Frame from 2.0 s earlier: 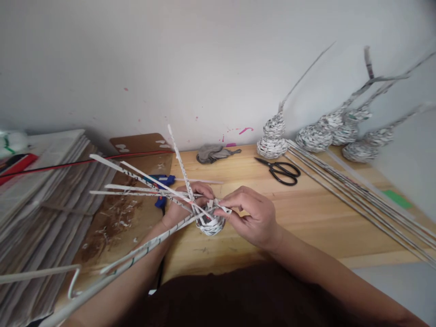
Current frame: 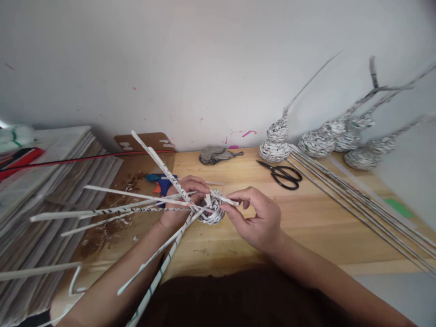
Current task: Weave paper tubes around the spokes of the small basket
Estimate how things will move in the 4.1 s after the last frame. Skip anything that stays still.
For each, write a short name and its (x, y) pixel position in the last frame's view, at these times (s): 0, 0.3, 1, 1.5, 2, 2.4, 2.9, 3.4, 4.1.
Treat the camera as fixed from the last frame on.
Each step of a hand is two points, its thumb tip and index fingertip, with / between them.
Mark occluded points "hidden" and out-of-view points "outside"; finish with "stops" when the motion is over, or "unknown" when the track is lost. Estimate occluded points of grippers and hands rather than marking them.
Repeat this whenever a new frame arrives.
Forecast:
small woven paper basket with spokes: (211, 208) (210, 205) (211, 206) (214, 211) (212, 205) (211, 204) (207, 201) (207, 199) (208, 203)
long rolled paper tube: hidden hidden hidden hidden hidden hidden hidden (375, 227) (402, 216)
left hand: (208, 191)/(209, 194) (205, 188)/(206, 190) (208, 190)/(207, 191) (214, 196)/(214, 197) (210, 192)/(210, 191) (208, 189)/(209, 190) (206, 186)/(204, 188) stops
right hand: (225, 205)/(229, 199) (232, 201)/(234, 199) (232, 198)/(234, 184) (221, 203)/(224, 199) (225, 203)/(226, 202) (219, 206)/(217, 202) (228, 202)/(227, 209) (367, 223)/(370, 230) (338, 211)/(322, 208)

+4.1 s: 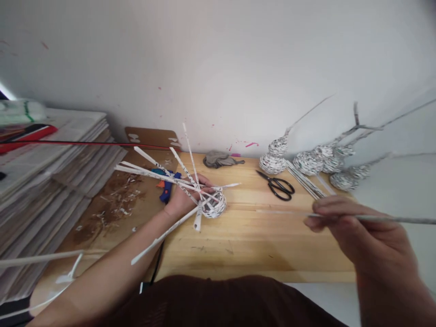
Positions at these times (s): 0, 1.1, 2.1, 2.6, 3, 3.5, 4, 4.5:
small woven paper basket with spokes: (212, 203) (211, 205) (211, 206) (211, 207) (211, 207) (212, 205) (214, 207) (214, 211)
long rolled paper tube: (375, 219) (320, 189) (320, 204) (320, 213) (311, 207) (307, 205) stops
left hand: (214, 189)/(210, 187) (215, 189)/(209, 189) (211, 189)/(209, 189) (212, 190)/(210, 190) (213, 190)/(210, 190) (212, 191)/(211, 190) (219, 193)/(213, 194) (220, 195)/(213, 196)
right hand: (330, 214)/(317, 211) (327, 185)/(312, 183) unknown

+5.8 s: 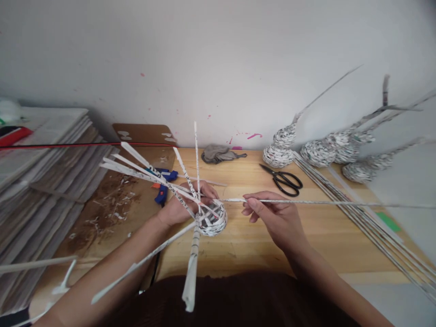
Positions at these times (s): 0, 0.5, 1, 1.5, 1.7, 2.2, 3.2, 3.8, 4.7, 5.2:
small woven paper basket with spokes: (212, 218) (212, 218) (212, 217) (212, 217) (211, 216) (210, 214) (207, 210) (209, 214) (210, 215) (201, 204)
long rolled paper tube: (317, 203) (317, 201) (318, 198) (319, 194) (319, 194) (321, 196) (331, 190) (325, 198) (322, 193) (317, 186)
left hand: (217, 202)/(213, 201) (215, 202)/(213, 201) (216, 202)/(213, 200) (215, 202)/(213, 201) (214, 201)/(212, 200) (213, 198)/(209, 197) (212, 197)/(206, 196) (212, 200)/(210, 198) (212, 201)/(209, 198) (203, 189)/(198, 188)
right hand: (249, 200)/(246, 200) (250, 199)/(249, 203) (248, 198)/(248, 203) (247, 197)/(247, 202) (249, 196)/(248, 202) (256, 194)/(254, 199) (252, 191)/(251, 197) (241, 198)/(241, 199) (243, 194)/(243, 199) (249, 189)/(247, 196)

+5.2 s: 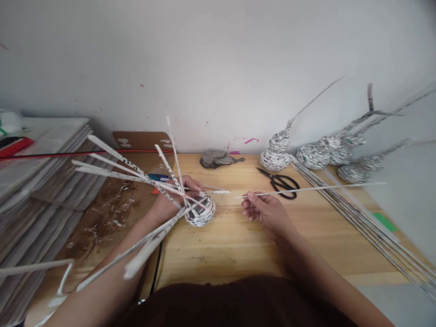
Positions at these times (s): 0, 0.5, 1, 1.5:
small woven paper basket with spokes: (200, 209) (198, 210) (202, 219) (201, 219)
long rolled paper tube: (310, 189) (298, 182) stops
right hand: (247, 192)/(245, 199) (242, 199)/(240, 207) (213, 205)/(206, 202) (218, 200)/(214, 205)

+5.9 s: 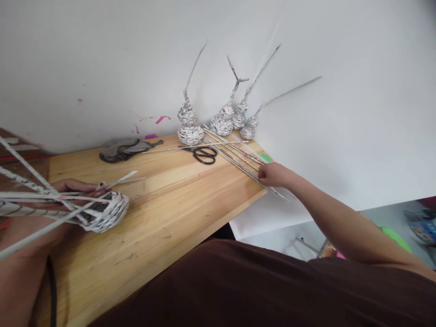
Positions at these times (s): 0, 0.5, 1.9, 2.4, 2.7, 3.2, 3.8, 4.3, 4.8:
small woven paper basket with spokes: (104, 210) (102, 210) hidden hidden hidden (108, 214) (109, 215) (105, 221) (108, 224)
long rolled paper tube: (259, 163) (259, 163) (165, 140) (138, 131) (100, 85) (137, 138) (131, 139) (120, 143) (130, 151)
left hand: (104, 189)/(95, 191) (104, 199)/(92, 193) unknown
right hand: (262, 181)/(262, 181) (261, 174)/(261, 173) (165, 139)/(163, 144) (144, 128)/(143, 134) (122, 114)/(124, 114) (151, 141)/(145, 146) (152, 143)/(147, 147) (152, 152)/(144, 155) (134, 179)/(130, 179)

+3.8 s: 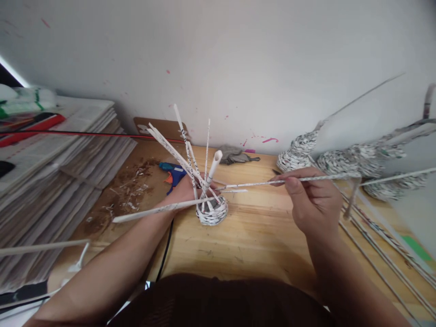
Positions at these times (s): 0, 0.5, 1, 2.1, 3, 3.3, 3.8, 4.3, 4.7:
small woven paper basket with spokes: (211, 209) (209, 213) (210, 217) (206, 212) (203, 189) (203, 190) (204, 191) stops
long rolled paper tube: (309, 185) (309, 185) (309, 185) (309, 185) (309, 185) (309, 185) (354, 232) (344, 231) (336, 225)
long rolled paper tube: (296, 180) (299, 187) (304, 198) (333, 196) (302, 206) (293, 207) (309, 204) (326, 214) (326, 214)
left hand: (219, 195)/(213, 191) (220, 199)/(214, 195) (221, 203)/(215, 198) (213, 199)/(211, 196) (205, 175)/(199, 174) (205, 176)/(198, 173) (208, 179)/(202, 176) (207, 178)/(203, 177) (208, 181)/(203, 178)
right hand: (287, 177)/(280, 178) (284, 186)/(277, 186) (248, 197)/(246, 196) (253, 196)/(252, 199) (265, 213)/(263, 209) (268, 208)/(261, 210) (278, 207)/(275, 204) (309, 224)/(306, 220) (311, 234)/(303, 237)

